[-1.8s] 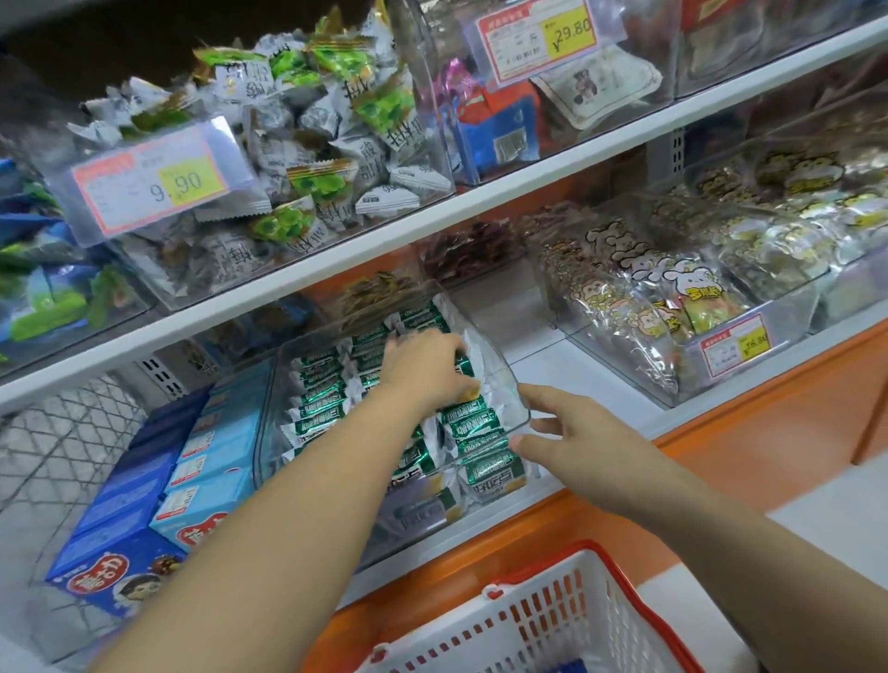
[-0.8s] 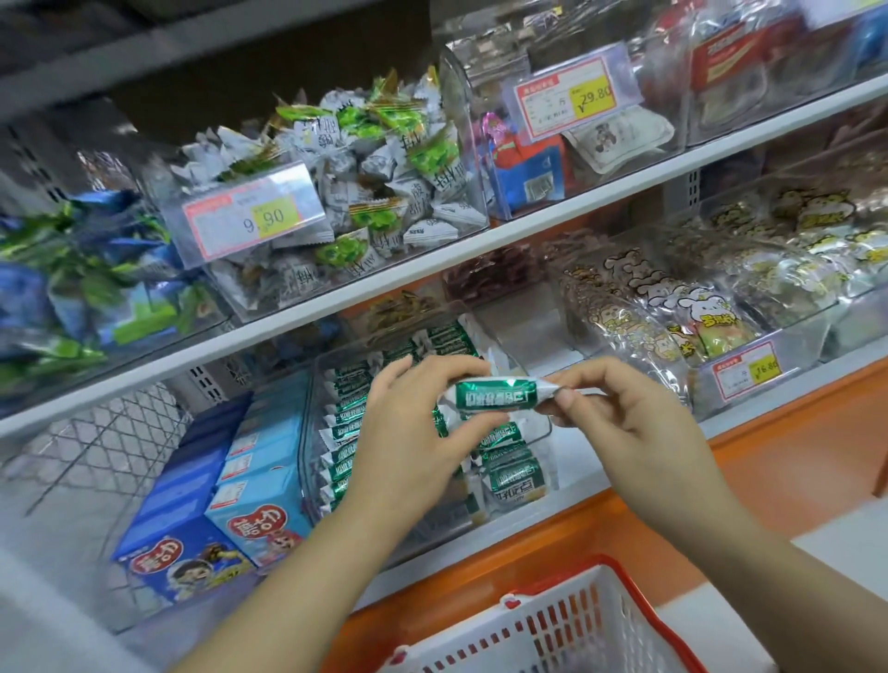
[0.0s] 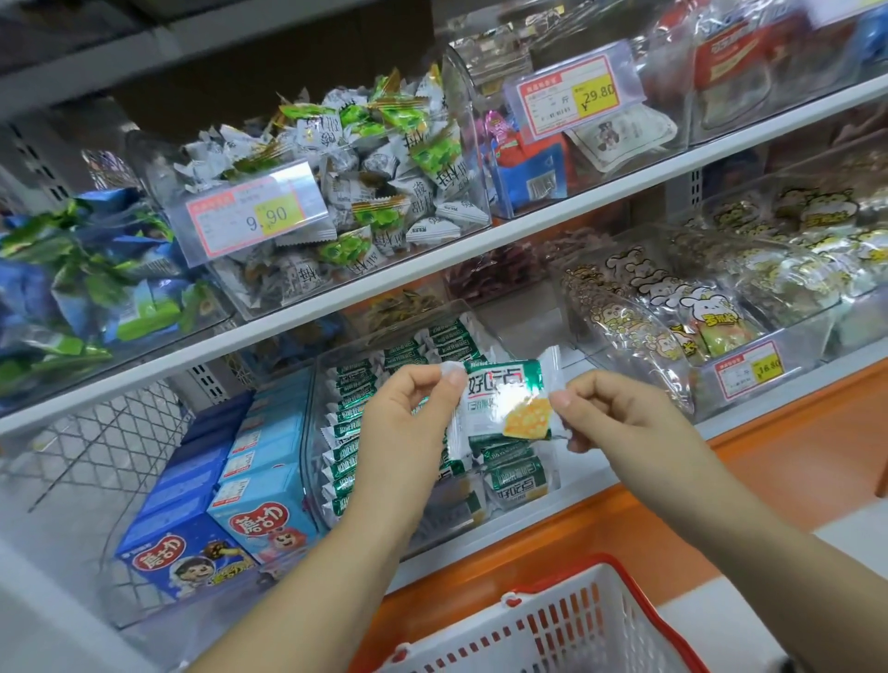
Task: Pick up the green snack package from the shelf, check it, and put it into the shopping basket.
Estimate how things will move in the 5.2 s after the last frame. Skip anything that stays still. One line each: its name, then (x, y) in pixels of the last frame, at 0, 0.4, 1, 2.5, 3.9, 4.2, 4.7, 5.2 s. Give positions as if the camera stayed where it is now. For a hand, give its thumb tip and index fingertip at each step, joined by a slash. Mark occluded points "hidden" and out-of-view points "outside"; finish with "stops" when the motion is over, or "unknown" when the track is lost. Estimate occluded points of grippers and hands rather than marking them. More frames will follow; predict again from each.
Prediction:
green and white cracker packet: (505, 400) (522, 421) (517, 415) (360, 406) (347, 415) stops
green and white cracker packet: hidden hidden hidden (470, 379) (492, 365) (502, 401) (520, 374) (527, 372)
left hand: (460, 365)/(471, 372) (486, 418)/(481, 402) (486, 425)/(471, 402) (368, 418)/(346, 396) (495, 375)/(501, 351) (504, 421)/(520, 377) (512, 397)/(502, 357) (479, 383)/(487, 384)
right hand: (548, 390)/(551, 420) (559, 403)/(567, 418) (565, 402)/(567, 414) (542, 405)/(534, 387) (541, 371)/(542, 327) (525, 408)/(528, 404) (573, 364)/(575, 372) (575, 359)/(575, 364)

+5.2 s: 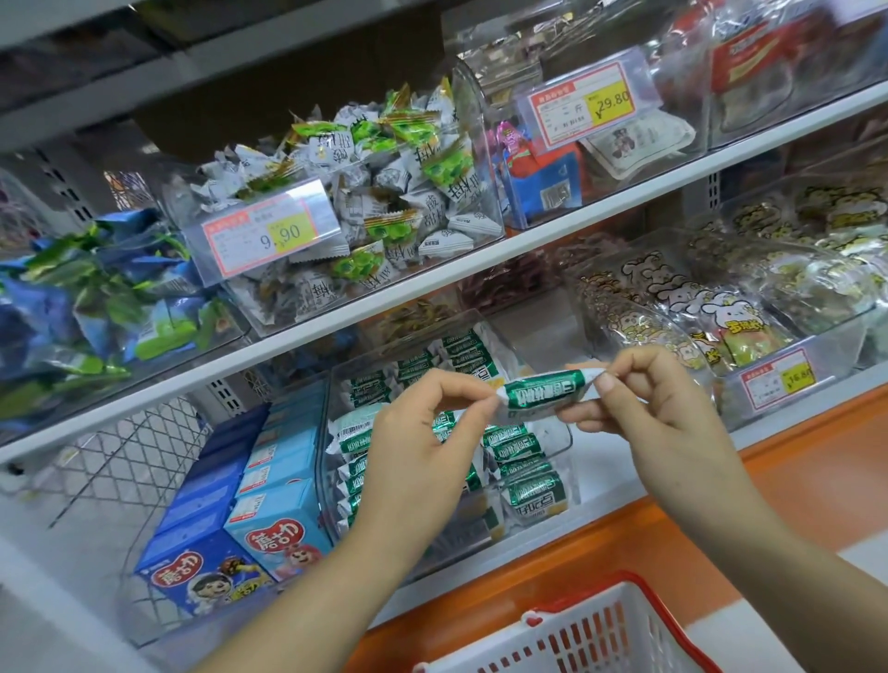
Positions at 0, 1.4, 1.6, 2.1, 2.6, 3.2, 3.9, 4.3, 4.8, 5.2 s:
green and white cracker packet: (545, 390) (535, 422) (544, 422) (538, 442) (414, 391) (389, 380) (365, 395) stops
green and white cracker packet: (475, 366) (475, 366) (475, 366) (475, 366) (475, 366) (475, 366) (520, 352) (531, 388) (540, 379) (548, 377)
left hand: (495, 399)/(503, 401) (494, 428)/(484, 412) (484, 416)/(508, 431) (503, 440)/(500, 426) (413, 411)/(400, 391) (406, 371)/(401, 369) (504, 372)/(488, 350) (529, 422)/(526, 390) (528, 401)/(512, 355) (509, 392)/(519, 375)
right hand: (594, 373)/(594, 378) (578, 397)/(582, 408) (587, 376)/(578, 409) (548, 431)/(539, 401) (557, 405)/(554, 373) (531, 434)/(540, 387) (533, 430)/(539, 389) (532, 408)/(525, 388) (581, 388)/(582, 392) (588, 379)/(587, 385)

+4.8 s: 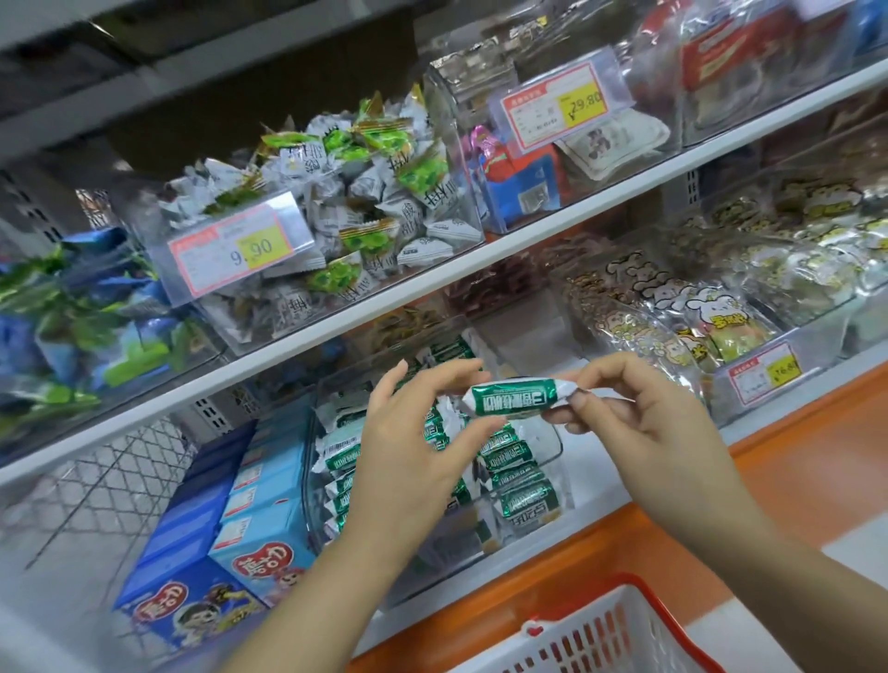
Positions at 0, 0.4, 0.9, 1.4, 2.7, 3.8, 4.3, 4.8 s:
green and white cracker packet: (515, 397) (529, 392) (536, 374) (549, 372) (552, 411) (349, 370) (353, 378) (356, 386)
green and white cracker packet: hidden hidden hidden hidden hidden (460, 377) (460, 377) (463, 356)
left hand: (514, 410)/(495, 363) (495, 401)/(503, 384) (495, 349)/(501, 343) (517, 391)/(522, 356) (488, 386)/(501, 385) (345, 376)/(330, 376) (429, 368)/(427, 357) (467, 363)/(452, 345)
right hand: (568, 393)/(569, 397) (575, 384)/(574, 390) (579, 369)/(582, 386) (594, 360)/(590, 372) (594, 372)/(594, 381) (510, 440)/(504, 399) (514, 440)/(505, 404) (517, 432)/(509, 395)

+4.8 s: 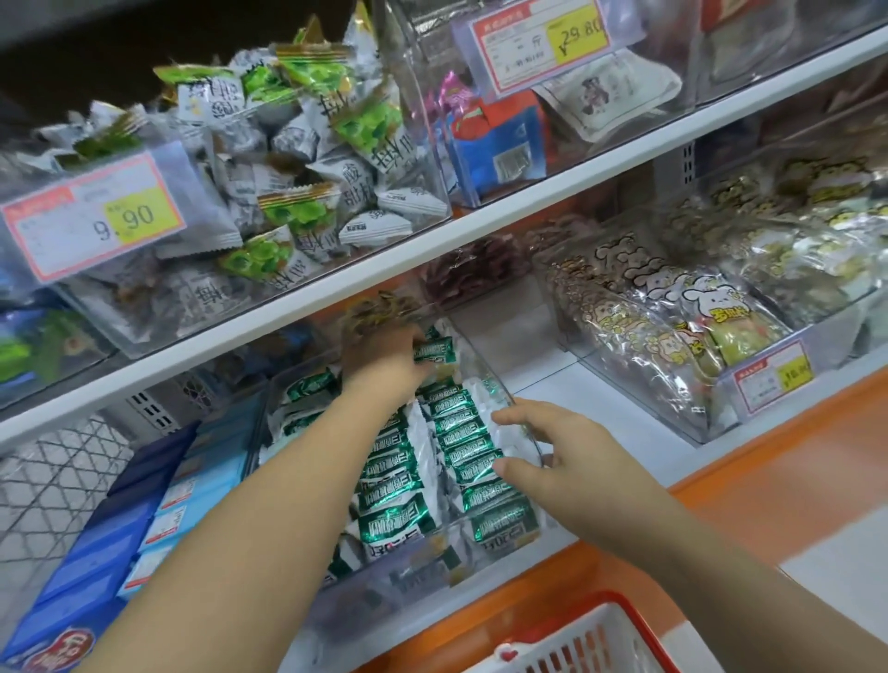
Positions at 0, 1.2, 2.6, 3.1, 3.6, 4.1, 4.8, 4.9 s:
green and white cracker packet: (433, 352) (460, 414) (502, 462) (489, 471) (484, 481) (500, 497) (301, 509) (296, 514)
left hand: (438, 359)/(422, 338) (386, 418)/(397, 423) (443, 446)/(448, 437) (402, 448)/(449, 459) (448, 482)/(426, 429) (470, 490)/(462, 433) (314, 535)/(312, 502) (310, 524)/(310, 507)
right hand: (489, 448)/(482, 402) (523, 404)/(518, 399) (547, 431)/(546, 403) (552, 401)/(526, 426) (535, 441)/(541, 380) (545, 429)/(542, 404) (517, 452)/(510, 407) (512, 459)/(508, 409)

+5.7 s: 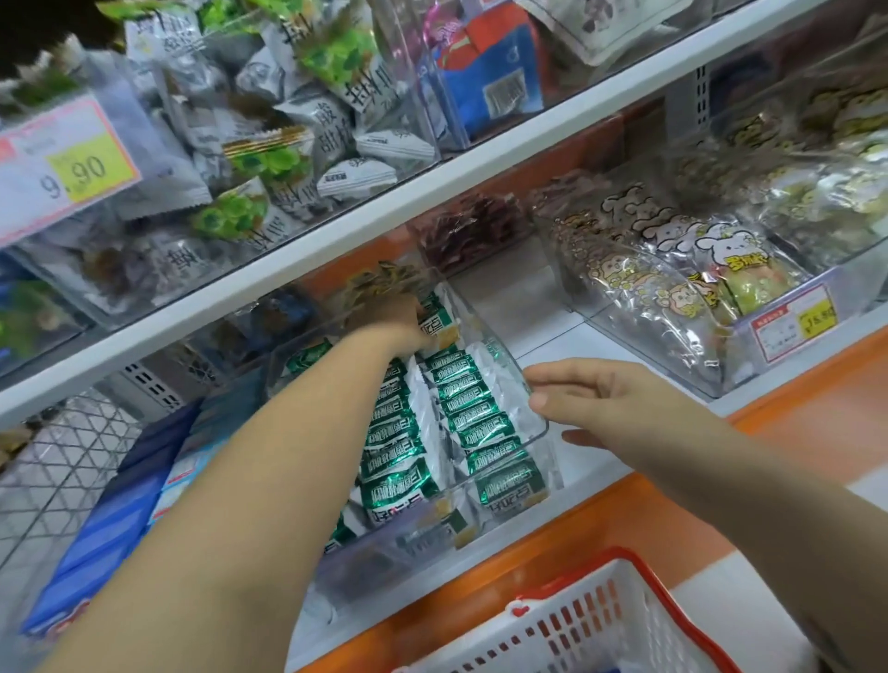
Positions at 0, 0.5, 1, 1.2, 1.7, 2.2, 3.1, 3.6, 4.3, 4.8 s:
green and white cracker packet: (433, 322) (427, 302) (437, 428) (434, 431) (467, 406) (446, 420) (467, 430) (457, 444) (496, 473) (463, 470)
left hand: (435, 342)/(421, 309) (420, 317)/(418, 276) (439, 434)/(455, 382) (440, 429)/(447, 385) (404, 418)/(398, 434) (397, 398)/(409, 399) (426, 470)/(418, 392) (407, 450)/(415, 408) (415, 419)/(428, 399) (488, 504)/(475, 423)
right hand: (522, 397)/(514, 371) (518, 395)/(512, 364) (507, 408)/(500, 414) (513, 403)/(510, 418) (544, 381)/(541, 387) (509, 411)/(514, 445) (543, 407)/(540, 417) (512, 417)/(502, 420) (540, 399)/(530, 423) (524, 386)/(509, 401)

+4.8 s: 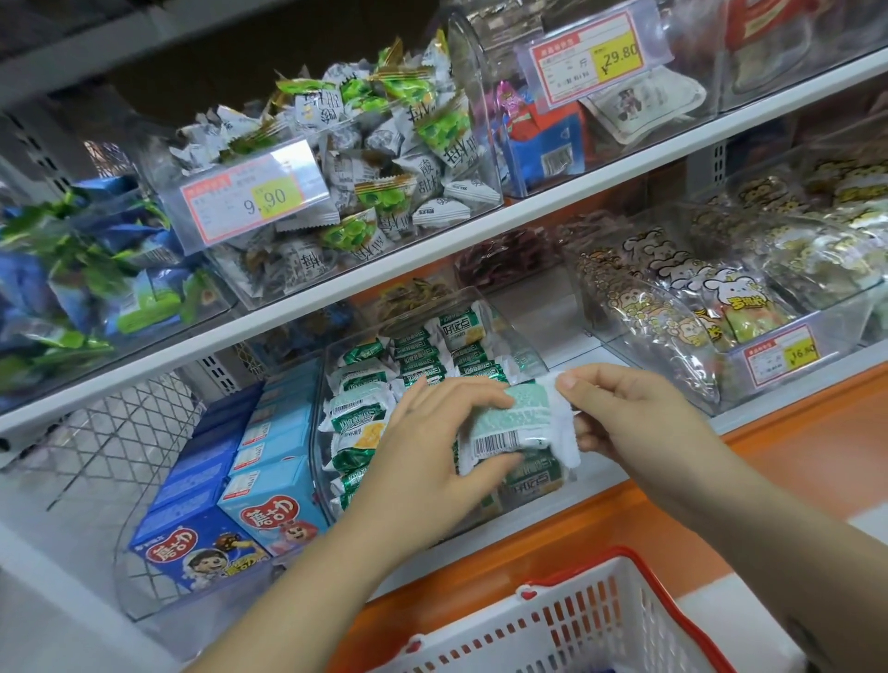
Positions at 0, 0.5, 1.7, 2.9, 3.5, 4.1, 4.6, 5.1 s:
green and white cracker packet: (515, 423) (355, 373) hidden (332, 393) stops
green and white cracker packet: (462, 327) (462, 327) (464, 304) (407, 519) (376, 573) (400, 566) (406, 569) (410, 585)
left hand: (527, 455)/(520, 397) (359, 384)/(350, 362) (472, 309)/(463, 287) (375, 526)/(377, 538) (350, 552)/(373, 539) (376, 583)/(375, 537) (371, 582)/(387, 562) (364, 554)/(374, 567)
right hand: (554, 380)/(541, 391) (536, 367)/(530, 354) (533, 367)/(530, 359) (474, 491)/(472, 493) (415, 552)/(448, 589) (434, 546)/(437, 553) (450, 521)/(442, 553) (452, 513)/(477, 568)

